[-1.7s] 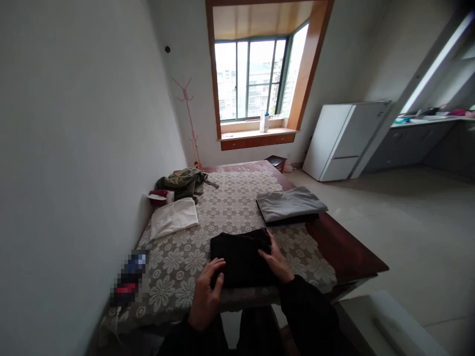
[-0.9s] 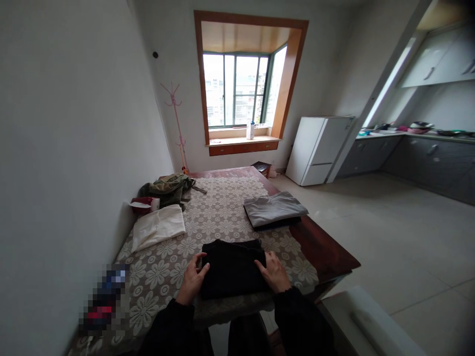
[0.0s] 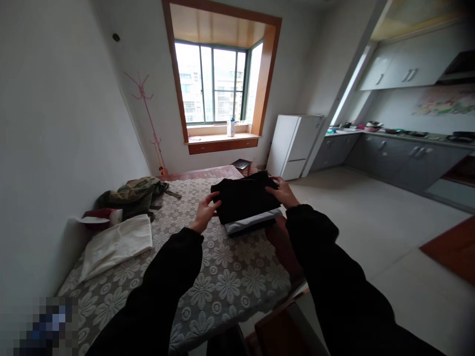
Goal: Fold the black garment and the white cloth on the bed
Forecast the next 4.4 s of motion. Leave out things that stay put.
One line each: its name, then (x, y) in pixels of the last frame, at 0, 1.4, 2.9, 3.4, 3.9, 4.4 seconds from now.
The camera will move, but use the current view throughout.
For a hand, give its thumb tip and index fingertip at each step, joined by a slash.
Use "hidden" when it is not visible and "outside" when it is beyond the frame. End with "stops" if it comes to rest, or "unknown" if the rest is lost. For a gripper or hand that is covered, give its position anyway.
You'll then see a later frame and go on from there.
black garment: (246, 197) (244, 211) stops
white cloth: (119, 245) (119, 245) (119, 245) (119, 245) (111, 244) (167, 291)
left hand: (223, 200)/(219, 193) (220, 226)/(214, 213) (53, 337)/(38, 312) (100, 292)/(109, 280) (126, 242)/(130, 242) (178, 312)/(182, 292)
right hand: (265, 189)/(268, 179) (242, 205)/(241, 198) (181, 275)/(175, 269) (183, 274)/(175, 263) (182, 272)/(175, 267) (175, 313)/(179, 284)

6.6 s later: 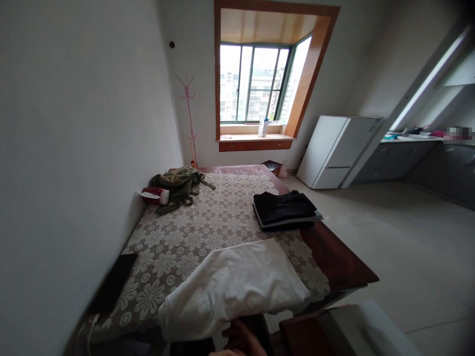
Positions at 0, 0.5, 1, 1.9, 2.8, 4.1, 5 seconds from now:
white cloth: (234, 285) (229, 283) (213, 244) (210, 234) (210, 233) (210, 240) (210, 240)
right hand: (233, 343)/(227, 320) (286, 294)/(282, 295) (270, 223)/(269, 224) (251, 237)/(254, 237) (244, 220)/(239, 210) (245, 222)/(244, 219) (247, 223)/(242, 218)

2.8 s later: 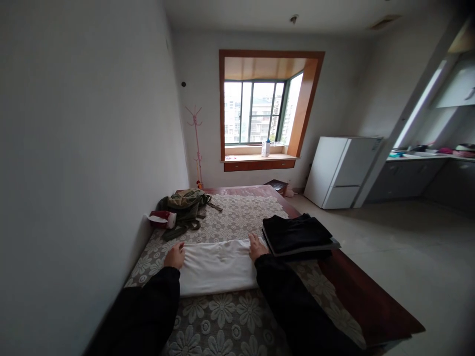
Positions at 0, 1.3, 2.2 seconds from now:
left hand: (181, 252)/(185, 245) (178, 259)/(184, 253) (180, 258)/(185, 257)
right hand: (254, 250)/(248, 238) (255, 251)/(253, 247) (257, 253)/(252, 246)

